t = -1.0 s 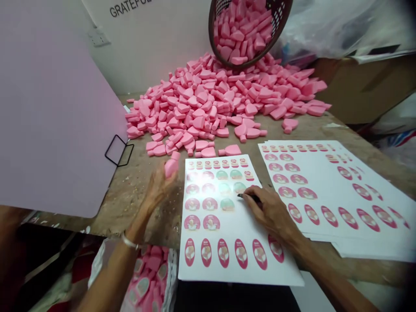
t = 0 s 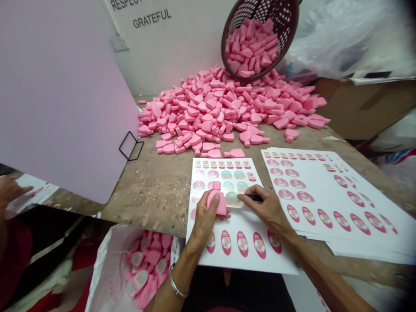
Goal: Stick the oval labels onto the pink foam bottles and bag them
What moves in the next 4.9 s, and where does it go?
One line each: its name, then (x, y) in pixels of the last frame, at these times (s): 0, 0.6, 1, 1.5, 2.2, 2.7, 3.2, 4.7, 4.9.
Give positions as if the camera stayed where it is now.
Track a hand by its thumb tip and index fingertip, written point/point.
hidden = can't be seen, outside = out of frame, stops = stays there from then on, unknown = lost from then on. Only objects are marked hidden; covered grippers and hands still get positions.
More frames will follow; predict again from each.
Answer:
black tweezers: (252, 198) (245, 201) (243, 200) (234, 186) (238, 138) (243, 182) (243, 182) (236, 190) (235, 189)
pink foam bottle: (217, 200) (220, 200) (220, 199) (222, 204) (171, 184) stops
pink foam bottle: (235, 153) (235, 153) (235, 153) (235, 153) (231, 153) (218, 188) (219, 188) (216, 191) (215, 191)
green oval label: (233, 200) (221, 202) (221, 202) (224, 208) (170, 184) stops
green oval label: hidden hidden hidden hidden (229, 180) hidden hidden (217, 193) (216, 192)
left hand: (219, 192)/(221, 193) (205, 188)/(224, 189) (206, 188)/(224, 190) (233, 210)/(229, 199) (211, 175)/(206, 166) (227, 182)/(222, 183) (227, 182)/(223, 184) (201, 178)/(223, 183) (201, 178)/(222, 183)
right hand: (240, 193)/(248, 198) (231, 199)/(228, 195) (229, 198)/(227, 196) (224, 190)/(229, 173) (224, 144)/(228, 145) (239, 180)/(239, 181) (237, 181)/(238, 183) (225, 188)/(222, 186) (225, 188)/(221, 186)

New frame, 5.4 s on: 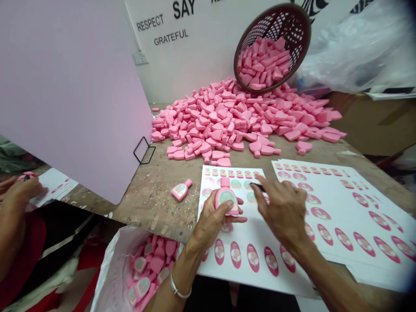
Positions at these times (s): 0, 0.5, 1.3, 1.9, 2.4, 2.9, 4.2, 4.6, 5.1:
black tweezers: (258, 186) (232, 157) (267, 173) (265, 182) (268, 181) (267, 186) (245, 161) (233, 150) (271, 185)
pink foam bottle: (226, 198) (186, 197) (178, 187) stops
pink foam bottle: (222, 162) (222, 162) (229, 186) (239, 186) (239, 185) (240, 186) (197, 197) (187, 188) (184, 187)
pink foam bottle: (220, 155) (220, 155) (220, 155) (220, 155) (220, 155) (220, 155) (220, 155) (222, 153) (236, 208)
green oval label: (226, 200) (187, 201) (176, 188) stops
green oval label: hidden hidden hidden hidden (255, 184) (244, 187) (199, 198) (192, 193) (184, 187)
left hand: (236, 201)/(234, 195) (189, 193)/(190, 198) (240, 176)/(236, 179) (254, 179)/(247, 181) (252, 177)/(246, 179) (231, 172)/(249, 180) (201, 190)/(203, 195) (188, 180)/(186, 174) (252, 204)/(249, 208)
right hand: (247, 191)/(249, 177) (229, 164)/(227, 159) (257, 172)/(257, 174) (260, 182)/(260, 184) (260, 179)/(266, 182) (252, 183)/(248, 180) (234, 165)/(237, 160) (229, 156)/(230, 155) (267, 184)/(264, 188)

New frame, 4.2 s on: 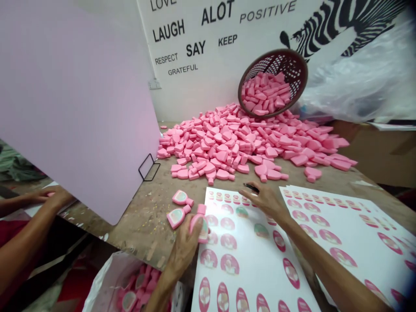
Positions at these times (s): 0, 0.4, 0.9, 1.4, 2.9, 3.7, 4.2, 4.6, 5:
black tweezers: (252, 187) (239, 173) (282, 218) (279, 227) (281, 235) (230, 185) (238, 182) (261, 206) (258, 213)
pink foam bottle: (200, 225) (191, 214) stops
pink foam bottle: (224, 175) (227, 176) (244, 242) (254, 231) (250, 230) (188, 227) (174, 221) stops
pink foam bottle: (211, 177) (211, 177) (211, 177) (211, 177) (211, 177) (211, 177) (221, 191) (229, 221) (233, 216)
green oval label: (203, 229) (197, 222) (191, 214) stops
green oval label: (261, 231) (261, 231) (261, 231) hidden (254, 235) (191, 229) (182, 224) (175, 221) (175, 221)
left hand: (205, 219)/(207, 224) (192, 205)/(190, 198) (262, 242)/(258, 245) (267, 224)/(260, 228) (239, 211)/(262, 224) (195, 220)/(194, 223) (203, 205)/(199, 196) (237, 216)/(237, 222) (242, 209)/(237, 212)
right hand: (241, 190)/(243, 185) (235, 179)/(236, 179) (277, 217)/(274, 220) (274, 225)/(275, 229) (264, 230)/(259, 226) (221, 187)/(226, 187) (230, 188)/(232, 187) (254, 204)/(253, 207) (255, 211)/(255, 213)

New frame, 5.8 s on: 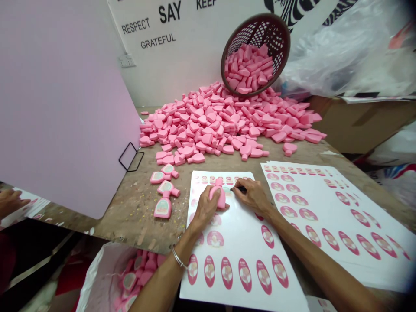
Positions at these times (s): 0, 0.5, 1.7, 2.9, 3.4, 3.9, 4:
black tweezers: (240, 189) (240, 188) (239, 194) (253, 179) (201, 156) (213, 191) (220, 191)
pink foam bottle: (218, 194) (218, 194) (216, 196) (188, 196) (147, 198) stops
pink foam bottle: (197, 158) (197, 158) (197, 158) (197, 158) (195, 158) (197, 185) (200, 190)
green oval label: (228, 191) (227, 191) (218, 197) (189, 198) (147, 198) stops
left hand: (223, 188)/(220, 192) (223, 188)/(220, 191) (203, 184)/(221, 188) (194, 198)/(192, 192) (138, 187)/(139, 199) (200, 184)/(202, 183) (199, 185)/(201, 184)
right hand: (235, 188)/(237, 190) (235, 187)/(237, 190) (225, 193)/(222, 190) (240, 180)/(243, 174) (196, 156)/(197, 152) (203, 193)/(208, 187) (212, 191)/(213, 189)

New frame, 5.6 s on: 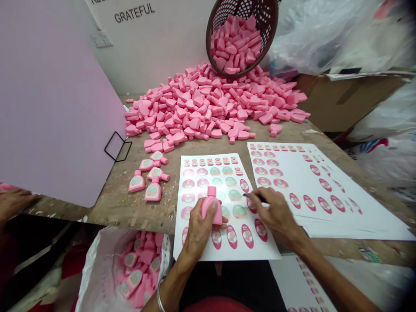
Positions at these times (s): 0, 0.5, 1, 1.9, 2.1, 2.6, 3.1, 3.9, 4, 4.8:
black tweezers: (255, 197) (239, 210) (248, 209) (233, 214) (233, 214) (234, 214) (232, 210) (227, 204) (230, 205) (226, 211)
pink foam bottle: (211, 208) (205, 218) (201, 216) (200, 219) (200, 219) (202, 217) (197, 212) (199, 219) stops
green oval label: (224, 212) (224, 212) (226, 212) (210, 218) (209, 218) (209, 217) (207, 216) (209, 213) (210, 213) (205, 218)
left hand: (215, 201)/(216, 202) (214, 209)/(215, 208) (211, 207)/(212, 206) (191, 202)/(215, 202) (191, 202)/(216, 203) (194, 204)/(214, 201) (193, 205)/(206, 200) (190, 202)/(219, 205) (188, 201)/(217, 204) (185, 200)/(215, 202)
right hand: (251, 194)/(252, 197) (233, 208)/(235, 211) (236, 208)/(242, 210) (220, 213)/(217, 208) (219, 212)/(216, 208) (220, 212)/(217, 208) (223, 212)/(219, 203) (217, 208)/(221, 210) (217, 209)/(222, 211) (211, 215)/(217, 217)

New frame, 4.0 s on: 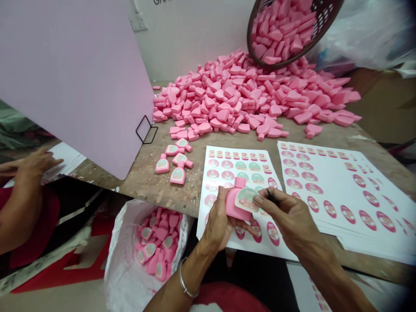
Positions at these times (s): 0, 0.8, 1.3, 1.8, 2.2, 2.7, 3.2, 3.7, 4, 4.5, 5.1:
black tweezers: (268, 196) (263, 201) (263, 201) (263, 201) (264, 202) (256, 189) (281, 176) (286, 127) (279, 146) (286, 203) (286, 206)
pink foam bottle: (238, 201) (238, 201) (239, 201) (239, 201) (238, 199) (241, 202) (220, 192) (155, 153) stops
pink foam bottle: (277, 133) (277, 133) (277, 133) (277, 133) (277, 133) (277, 133) (277, 133) (275, 130) (259, 151) (244, 203) (256, 205)
green oval label: (247, 199) (242, 203) (241, 203) (241, 204) (239, 202) (239, 206) (221, 193) (154, 152) stops
left hand: (220, 186)/(249, 194) (218, 184)/(247, 191) (227, 187)/(251, 195) (227, 187)/(248, 194) (248, 203)/(245, 194) (255, 214)/(248, 198) (216, 184)/(218, 186) (184, 159)/(181, 159) (226, 161)/(222, 156) (262, 202)/(254, 202) (271, 201)/(264, 202)
right hand: (253, 197)/(255, 201) (246, 202)/(249, 206) (245, 200)/(250, 206) (245, 200)/(251, 207) (250, 202)/(248, 205) (243, 190)/(252, 171) (265, 175)/(264, 168) (281, 119)/(285, 114) (274, 150)/(266, 145) (281, 198)/(281, 201) (277, 205)/(282, 207)

